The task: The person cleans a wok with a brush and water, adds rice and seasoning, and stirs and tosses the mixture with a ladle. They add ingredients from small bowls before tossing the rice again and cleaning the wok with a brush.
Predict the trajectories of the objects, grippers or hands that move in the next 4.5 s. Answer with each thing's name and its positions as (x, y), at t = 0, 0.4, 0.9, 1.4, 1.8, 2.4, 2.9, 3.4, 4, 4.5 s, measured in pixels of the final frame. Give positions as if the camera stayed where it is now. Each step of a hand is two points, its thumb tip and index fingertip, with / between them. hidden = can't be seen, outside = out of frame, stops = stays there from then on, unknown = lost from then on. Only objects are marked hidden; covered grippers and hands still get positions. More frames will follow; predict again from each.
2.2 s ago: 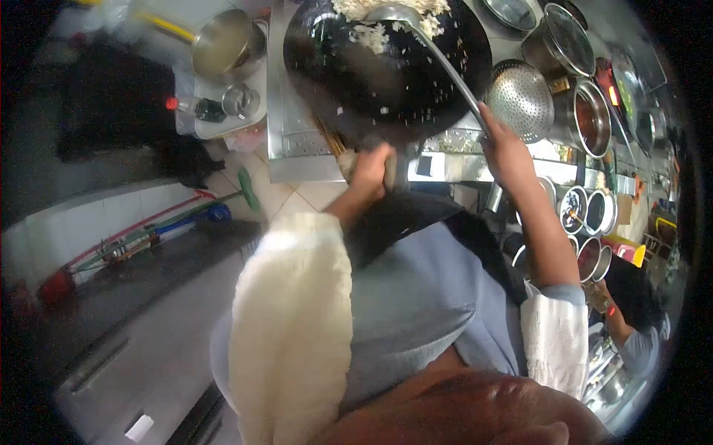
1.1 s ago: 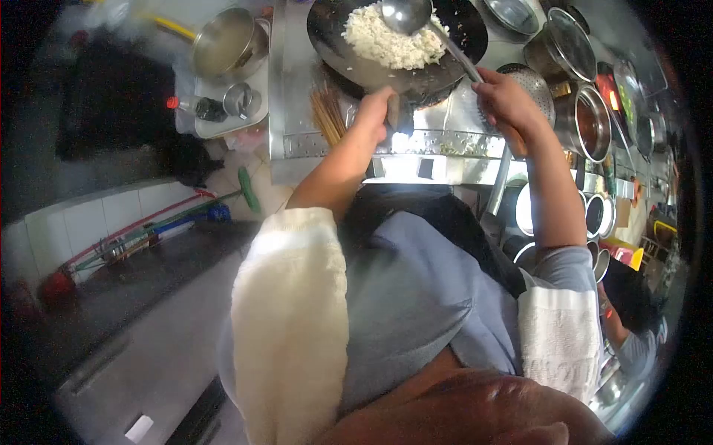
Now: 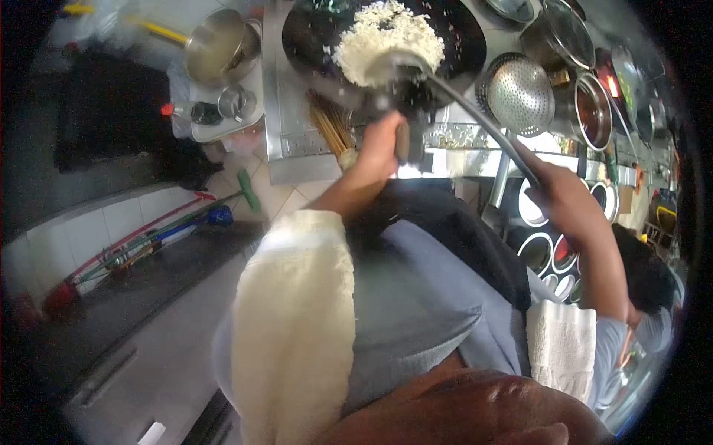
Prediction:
black wok: (383, 44) (387, 52) (390, 59) (396, 32) (405, 40) (399, 42) (427, 45) (425, 49) (385, 25) (385, 23)
metal ladle with wooden handle: (468, 107) (475, 86) (462, 72) (431, 74) (429, 83) (429, 83) (429, 83) (429, 78) (415, 35) (446, 45)
dark grey cloth: (408, 140) (402, 151) (398, 172) (395, 107) (385, 108) (381, 107) (383, 110) (388, 110) (395, 105) (397, 105)
left hand: (399, 114)/(404, 118) (392, 129)/(400, 134) (391, 139)/(398, 139) (391, 84)/(397, 90) (388, 83)/(392, 91) (380, 81)/(386, 89) (393, 88)/(396, 90) (396, 89)/(403, 94) (381, 80)/(389, 85) (382, 80)/(389, 83)
right hand: (533, 188)/(516, 139) (517, 177)/(514, 130) (490, 145)/(492, 108) (469, 120)/(458, 130) (473, 164)/(461, 160) (465, 166)/(467, 160) (454, 192)/(454, 185) (435, 117)/(424, 137) (466, 84)/(452, 53) (491, 105)/(480, 73)

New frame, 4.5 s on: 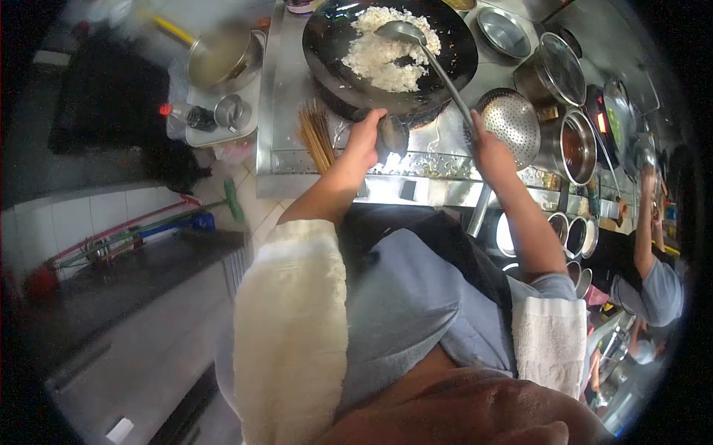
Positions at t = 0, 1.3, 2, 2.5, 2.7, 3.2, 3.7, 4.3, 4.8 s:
black wok: (390, 53) (407, 64) (390, 76) (384, 69) (390, 61) (390, 60) (391, 61) (391, 59) (388, 74)
metal ladle with wooden handle: (446, 80) (472, 118) (473, 144) (490, 114) (443, 89) (447, 94) (453, 83) (454, 76) (472, 137)
dark grey cloth: (391, 135) (386, 152) (394, 170) (389, 155) (388, 137) (388, 139) (386, 138) (388, 136) (394, 167)
left hand: (380, 109)/(386, 112) (389, 131)/(397, 131) (385, 139)/(393, 148) (382, 135)/(388, 138) (384, 112)/(388, 118) (379, 112)/(385, 116) (382, 114)/(385, 118) (382, 112)/(388, 114) (388, 138)/(396, 142)
right hand: (481, 142)/(474, 111) (525, 190)/(516, 149) (526, 214)/(516, 174) (510, 180)/(500, 150) (475, 119)/(465, 106) (478, 131)/(473, 109) (485, 130)/(482, 105) (468, 110)/(463, 83) (531, 222)/(522, 171)

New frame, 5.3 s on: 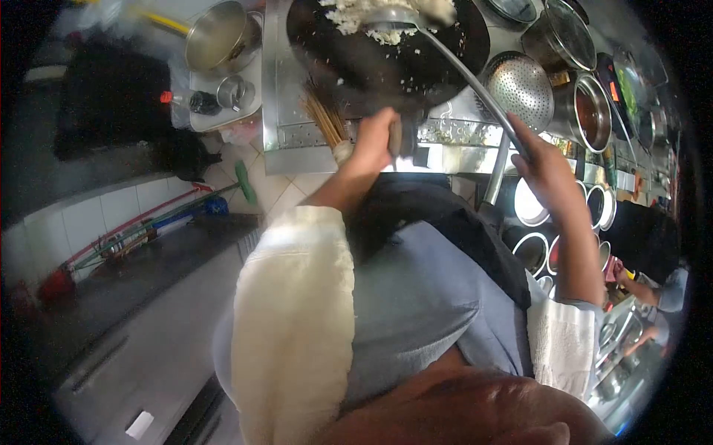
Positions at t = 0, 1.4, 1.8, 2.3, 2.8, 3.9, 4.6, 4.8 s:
black wok: (388, 42) (388, 22) (386, 20) (388, 19) (386, 61) (384, 16) stops
metal ladle with wooden handle: (470, 80) outside outside outside hidden outside outside outside
dark grey cloth: (402, 136) (393, 101) (391, 100) (396, 98) (403, 164) (393, 100) stops
left hand: (394, 114)/(399, 119) (386, 81)/(390, 83) (383, 80)/(388, 86) (389, 77)/(393, 82) (390, 131)/(397, 136) (388, 77)/(393, 81) stops
right hand: (516, 162)/(511, 115) outside outside outside outside outside outside outside

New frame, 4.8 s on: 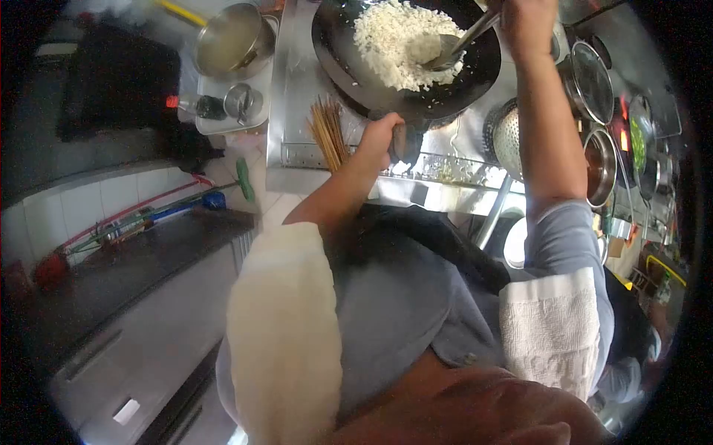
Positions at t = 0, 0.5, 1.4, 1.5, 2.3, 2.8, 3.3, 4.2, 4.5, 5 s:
black wok: (405, 50) (403, 74) (400, 82) (393, 78) (401, 57) (406, 50) (406, 51) (407, 53) (400, 86) (398, 82)
metal ladle with wooden handle: (477, 29) (482, 82) (453, 116) (432, 82) (443, 33) (481, 50) (445, 18) (452, 29) (482, 120) (453, 129)
dark grey cloth: (404, 142) (408, 173) (414, 175) (415, 164) (404, 141) (402, 141) (399, 140) (401, 137) (403, 187) (399, 177)
left hand: (400, 116)/(406, 122) (402, 143)/(407, 151) (406, 148)/(413, 156) (406, 149)/(413, 156) (399, 115)/(404, 121) (399, 116)/(401, 120) (396, 116)/(399, 119) (397, 113)/(402, 118) (396, 156)/(402, 164) (394, 155)/(398, 161)
right hand: outside outside/(575, 28) (514, 33)/(515, 73) (466, 8)/(475, 30) outside outside/(509, 19) outside outside (584, 29)/(581, 65) (467, 188)/(475, 156)

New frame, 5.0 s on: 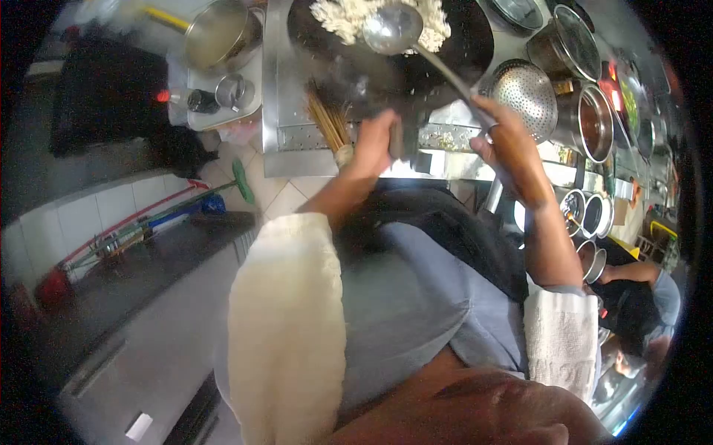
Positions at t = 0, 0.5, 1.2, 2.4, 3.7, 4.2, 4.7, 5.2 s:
black wok: (390, 44) (395, 27) (398, 22) (397, 31) (394, 25) stops
metal ladle with wooden handle: (451, 76) (447, 53) (477, 46) (471, 73) (458, 44) (455, 52) (460, 46) (465, 55)
dark grey cloth: (402, 138) (399, 104) (398, 104) (402, 107) (394, 105) stops
left hand: (394, 116)/(400, 122) (392, 81)/(398, 85) (393, 82)/(397, 88) (395, 94)/(401, 97) (390, 81)/(395, 87) stops
right hand: (474, 133)/(477, 100) (477, 108)/(466, 70) (508, 92)/(500, 61) (524, 144)/(511, 99) (484, 102)/(487, 64) (519, 116)/(493, 78) (499, 110)/(491, 74) (504, 114)/(494, 81)

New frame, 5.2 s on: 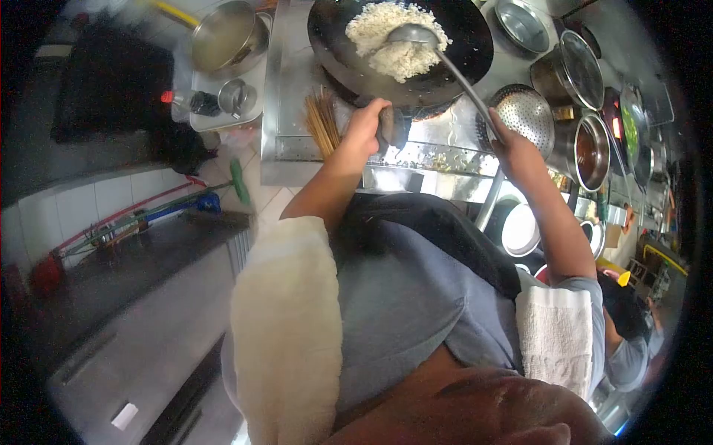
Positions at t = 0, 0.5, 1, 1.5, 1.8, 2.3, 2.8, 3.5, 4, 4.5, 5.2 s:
black wok: (400, 42) (402, 43) (396, 66) (396, 74) (392, 76) (400, 48) (402, 46) (403, 48) (403, 48) (402, 50) (398, 61)
metal ladle with wooden handle: (463, 82) (442, 74) (461, 134) (464, 141) (457, 105) (453, 78) (472, 67) (485, 78) (478, 62) (463, 108) (468, 154)
dark grey cloth: (392, 126) (393, 122) (407, 154) (395, 169) (385, 194) (393, 127) (394, 126) (394, 127) (395, 129) (399, 127) (390, 142)
left hand: (386, 102)/(390, 107) (387, 94)/(398, 99) (399, 133)/(407, 142) (392, 140)/(394, 148) (380, 158)/(388, 159) (389, 102)/(393, 109) (387, 102)/(391, 108) (389, 103)/(394, 106) (390, 101)/(395, 106) (397, 106)/(401, 109) (386, 123)/(390, 133)
right hand: (497, 143)/(490, 110) (472, 116)/(465, 84) (498, 198)/(495, 158) (515, 227)/(501, 181) (487, 181)/(486, 143) (466, 110)/(463, 96) (487, 116)/(491, 85) (498, 124)/(499, 91) (489, 100)/(490, 72) (507, 184)/(496, 137) (508, 240)/(504, 192)

